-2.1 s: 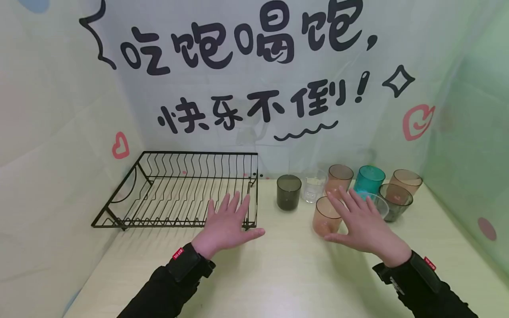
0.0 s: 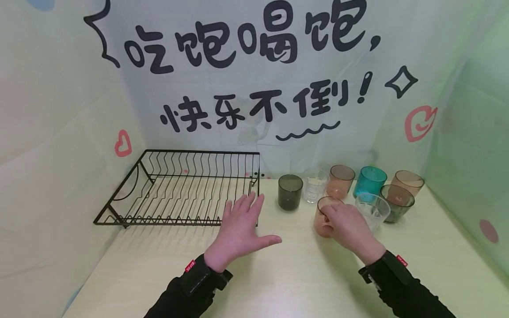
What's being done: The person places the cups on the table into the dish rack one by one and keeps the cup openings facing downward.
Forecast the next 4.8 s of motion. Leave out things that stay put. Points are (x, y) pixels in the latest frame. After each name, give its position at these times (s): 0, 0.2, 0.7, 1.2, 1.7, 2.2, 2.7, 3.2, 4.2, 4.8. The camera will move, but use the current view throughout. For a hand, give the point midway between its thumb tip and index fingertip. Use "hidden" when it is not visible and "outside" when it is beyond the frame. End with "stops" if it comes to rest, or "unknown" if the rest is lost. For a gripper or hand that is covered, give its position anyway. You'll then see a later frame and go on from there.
pink translucent cup: (327, 217) (327, 218) (323, 217) (320, 203) (323, 191) (323, 180) (317, 175) (309, 175) (302, 177) (300, 175)
left hand: (267, 213) (269, 213) (271, 212) (274, 205) (273, 194) (270, 186) (272, 181) (279, 181) (284, 179) (282, 173)
right hand: (318, 219) (320, 219) (318, 217) (317, 208) (324, 196) (326, 187) (324, 184) (318, 185) (311, 186) (310, 184)

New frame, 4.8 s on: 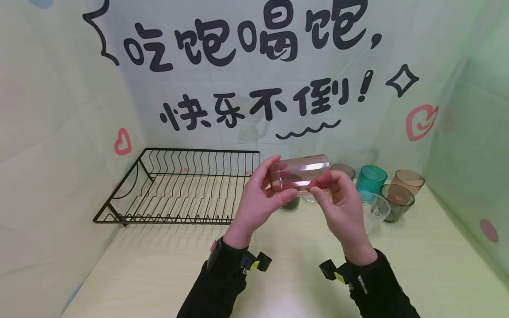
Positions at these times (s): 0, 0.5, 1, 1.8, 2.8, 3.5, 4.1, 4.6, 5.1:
pink translucent cup: (301, 174) (299, 174) (286, 173) (271, 175) (252, 176) (230, 172) (209, 167) (186, 162) (173, 163)
left hand: (283, 172) (278, 170) (268, 169) (253, 169) (241, 169) (223, 165) (202, 160) (184, 153) (171, 156)
right hand: (310, 183) (311, 183) (328, 180) (331, 189) (318, 207) (322, 215) (325, 222) (327, 232) (331, 237)

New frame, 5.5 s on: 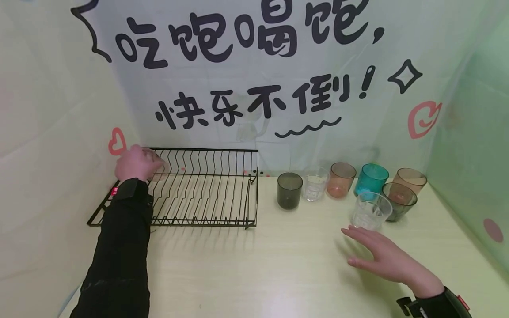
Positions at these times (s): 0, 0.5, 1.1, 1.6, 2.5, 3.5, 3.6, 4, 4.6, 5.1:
left hand: (154, 161) (150, 163) (153, 164) (148, 161) (145, 160) (159, 161) (159, 160) (169, 157) (180, 157) (189, 158)
right hand: (338, 242) (343, 243) (345, 243) (346, 242) (346, 244) (348, 237) (349, 236) unknown

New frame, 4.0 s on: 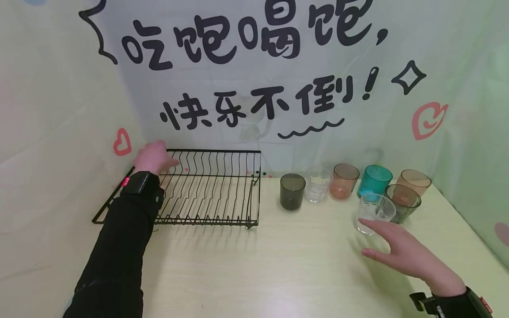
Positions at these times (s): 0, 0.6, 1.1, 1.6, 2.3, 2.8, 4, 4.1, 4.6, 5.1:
clear faceted glass: (374, 214) (374, 214) (374, 214) (374, 214) (374, 214) (374, 214) (372, 215) (373, 215) (372, 215) (360, 218)
left hand: (173, 157) (184, 157) (193, 158) (203, 165) (209, 170) (214, 175) (227, 186) (229, 186) (235, 189) (238, 190)

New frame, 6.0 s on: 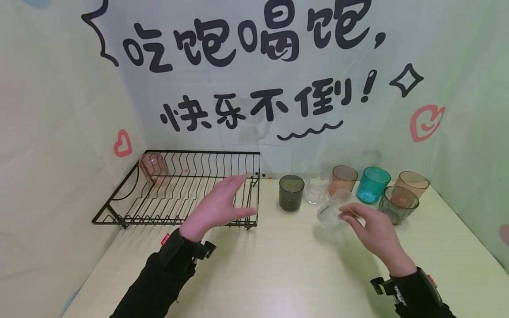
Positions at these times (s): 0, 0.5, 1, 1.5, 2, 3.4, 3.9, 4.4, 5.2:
clear faceted glass: (337, 211) (330, 204) (328, 196) (323, 191) (317, 188) (306, 187) (304, 188) stops
left hand: (250, 190) (254, 188) (260, 187) (268, 187) (273, 187) (285, 187) stops
right hand: (335, 212) (331, 207) (330, 202) (327, 198) (324, 194) (317, 194) (315, 195) (313, 196) (312, 197)

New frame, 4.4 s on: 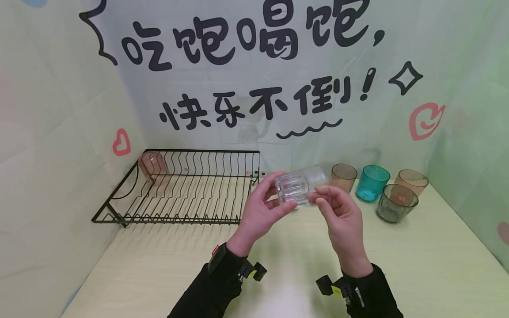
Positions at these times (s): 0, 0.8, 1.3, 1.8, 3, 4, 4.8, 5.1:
clear faceted glass: (302, 187) (299, 188) (290, 186) (280, 180) (257, 176) (228, 172) (208, 171) (201, 171)
left hand: (285, 188) (282, 187) (273, 184) (263, 179) (241, 174) (219, 167) (204, 165) (198, 164)
right hand: (312, 194) (310, 195) (317, 193) (327, 194) (339, 203) (348, 211) (363, 213) (368, 213)

